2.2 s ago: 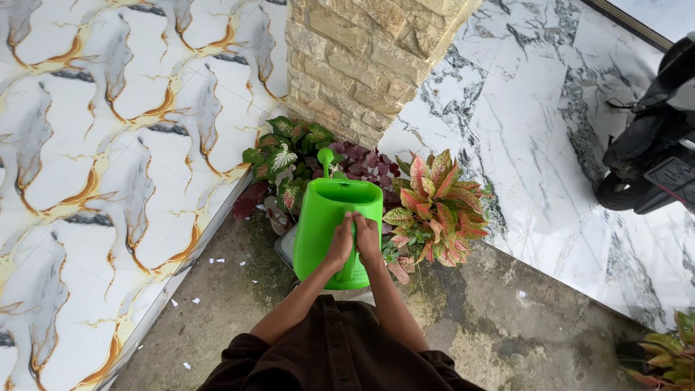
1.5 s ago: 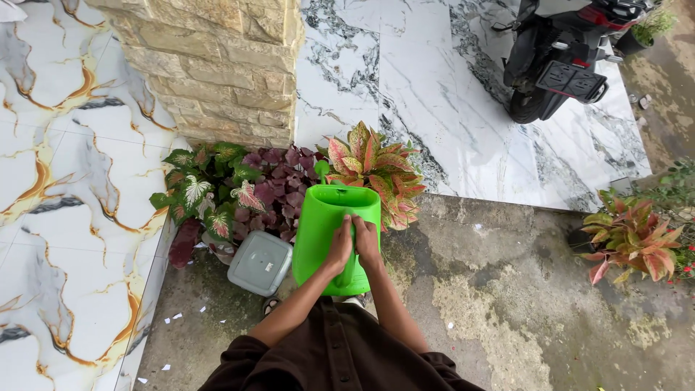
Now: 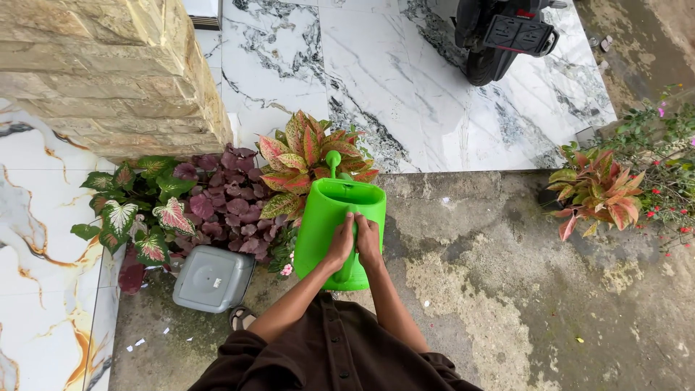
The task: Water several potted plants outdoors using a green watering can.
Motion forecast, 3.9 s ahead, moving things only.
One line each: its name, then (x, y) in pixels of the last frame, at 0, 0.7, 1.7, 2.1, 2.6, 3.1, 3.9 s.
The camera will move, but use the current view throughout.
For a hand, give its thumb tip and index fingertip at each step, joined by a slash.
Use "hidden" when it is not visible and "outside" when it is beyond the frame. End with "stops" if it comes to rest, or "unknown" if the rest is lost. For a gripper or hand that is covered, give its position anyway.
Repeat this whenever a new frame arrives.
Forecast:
green plastic watering can: (340, 231) (250, 250) (163, 286) (194, 277) (246, 241) (301, 231) (372, 240)
left hand: (349, 213)/(359, 234) (255, 227)/(273, 244) (161, 260)/(188, 273) (196, 251)/(219, 265) (256, 222)/(274, 236) (313, 211)/(329, 225) (380, 219)/(391, 231)
right hand: (359, 212)/(353, 226) (264, 224)/(258, 237) (170, 253)/(173, 267) (205, 248)/(201, 256) (267, 218)/(262, 232) (322, 209)/(315, 222) (389, 220)/(381, 232)

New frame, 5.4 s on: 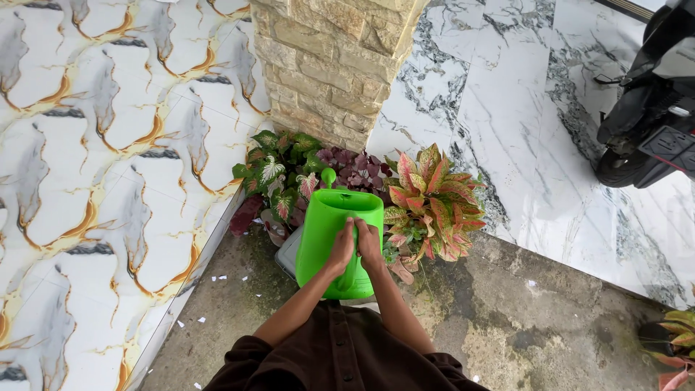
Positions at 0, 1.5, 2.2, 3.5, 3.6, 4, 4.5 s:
green plastic watering can: (340, 240) (433, 243) (491, 263) (415, 237) (404, 235) (342, 238) (337, 234)
left hand: (349, 218)/(363, 234) (448, 241)/(449, 259) (508, 258)/(501, 280) (429, 224)/(431, 245) (416, 222)/(420, 241) (356, 216)/(361, 236) (349, 217)/(356, 239)
right hand: (360, 217)/(350, 228) (460, 242)/(450, 246) (517, 262)/(505, 270) (440, 225)/(431, 234) (427, 222)/(418, 232) (365, 214)/(357, 226) (359, 214)/(351, 227)

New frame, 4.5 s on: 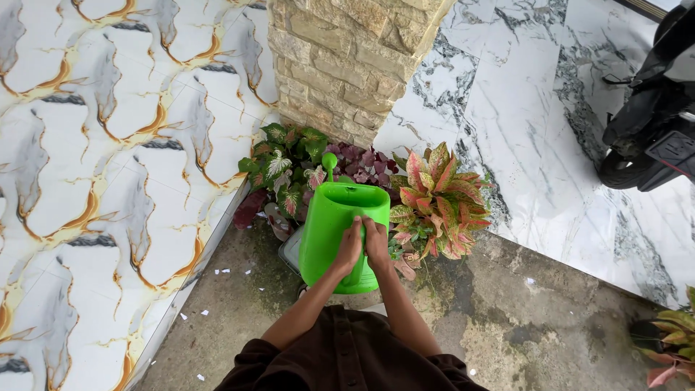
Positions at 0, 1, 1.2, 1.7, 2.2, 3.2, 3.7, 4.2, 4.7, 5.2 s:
green plastic watering can: (344, 235) (580, 377) outside outside outside outside outside outside outside outside
left hand: (358, 217)/(363, 239) (607, 387)/outside outside outside outside outside outside outside outside outside
right hand: (367, 216)/(359, 228) outside outside outside outside outside outside outside outside outside

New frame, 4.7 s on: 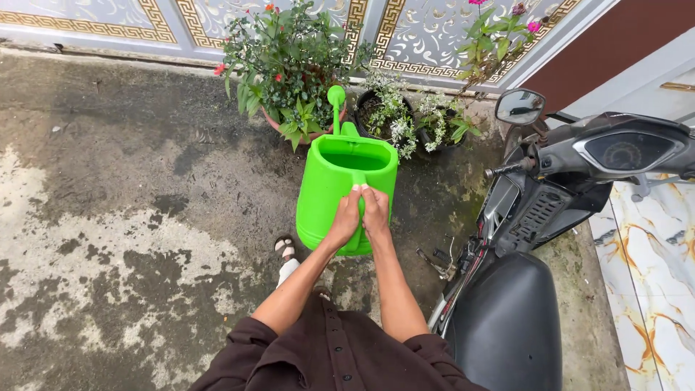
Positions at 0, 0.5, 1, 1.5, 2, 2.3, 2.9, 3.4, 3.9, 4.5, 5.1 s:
green plastic watering can: (346, 193) (304, 112) (335, 68) (398, 92) (409, 91) (424, 65) (448, 70) (462, 69) (462, 95) (464, 113) (419, 97)
left hand: (355, 185)/(368, 198) (312, 100)/(325, 118) (345, 69)/(352, 87) (406, 80)/(412, 100) (422, 79)/(425, 100) (437, 61)/(435, 82) (460, 62)/(455, 84) (475, 63)/(472, 83) (476, 85)/(474, 103) (477, 103)/(474, 122) (431, 85)/(435, 106)
right hand: (365, 185)/(356, 198) (321, 100)/(314, 110) (352, 67)/(342, 76) (413, 80)/(405, 88) (427, 83)/(419, 91) (444, 62)/(434, 68) (466, 65)/(454, 71) (482, 65)/(472, 69) (482, 92)/(470, 97) (483, 109)/(473, 116) (437, 89)/(428, 97)

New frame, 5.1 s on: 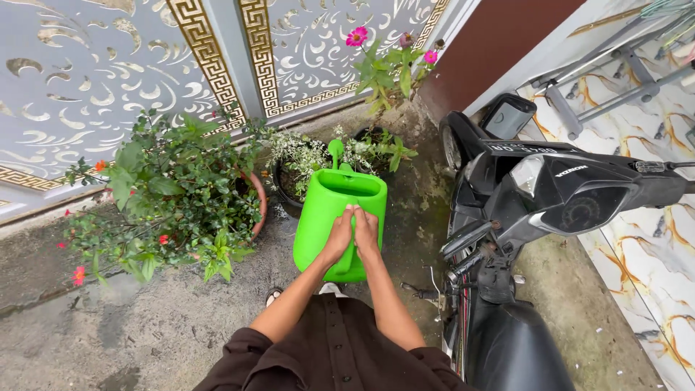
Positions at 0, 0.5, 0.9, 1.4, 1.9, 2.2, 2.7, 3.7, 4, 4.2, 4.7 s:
green plastic watering can: (341, 223) (286, 247) (246, 253) (281, 248) (344, 246) (372, 228) (361, 232) (269, 259) (242, 264) (226, 277) (237, 287)
left hand: (349, 206)/(363, 221) (291, 226)/(311, 239) (253, 236)/(276, 250) (290, 231)/(311, 237) (352, 224)/(367, 234) (376, 211)/(391, 220) (364, 211)/(378, 216) (261, 246)/(280, 242) (242, 256)/(261, 253) (226, 265)/(249, 261) (234, 267)/(260, 267)
right hand: (358, 205)/(352, 218) (300, 225)/(297, 239) (264, 231)/(261, 246) (300, 228)/(295, 240) (360, 223)/(352, 234) (383, 209)/(377, 221) (370, 208)/(365, 221) (272, 238)/(273, 252) (253, 246)/(254, 261) (237, 253)/(236, 266) (245, 258)/(244, 270)

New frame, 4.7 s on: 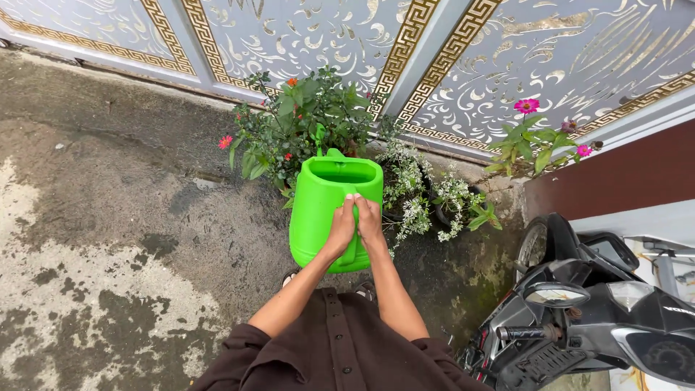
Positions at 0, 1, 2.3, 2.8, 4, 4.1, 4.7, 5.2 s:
green plastic watering can: (337, 212) (417, 219) (465, 191) (487, 196) (482, 236) (481, 241) (439, 242) (415, 220)
left hand: (348, 195)/(360, 211) (428, 209)/(433, 226) (485, 185)/(481, 206) (504, 193)/(494, 213) (499, 232)/(491, 253) (496, 235)/(490, 257) (452, 228)/(455, 249) (426, 205)/(431, 225)
right hand: (358, 195)/(350, 203) (439, 210)/(428, 217) (490, 192)/(477, 196) (507, 200)/(493, 200) (503, 240)/(489, 241) (501, 241)/(485, 246) (458, 232)/(447, 239) (433, 207)/(423, 215)

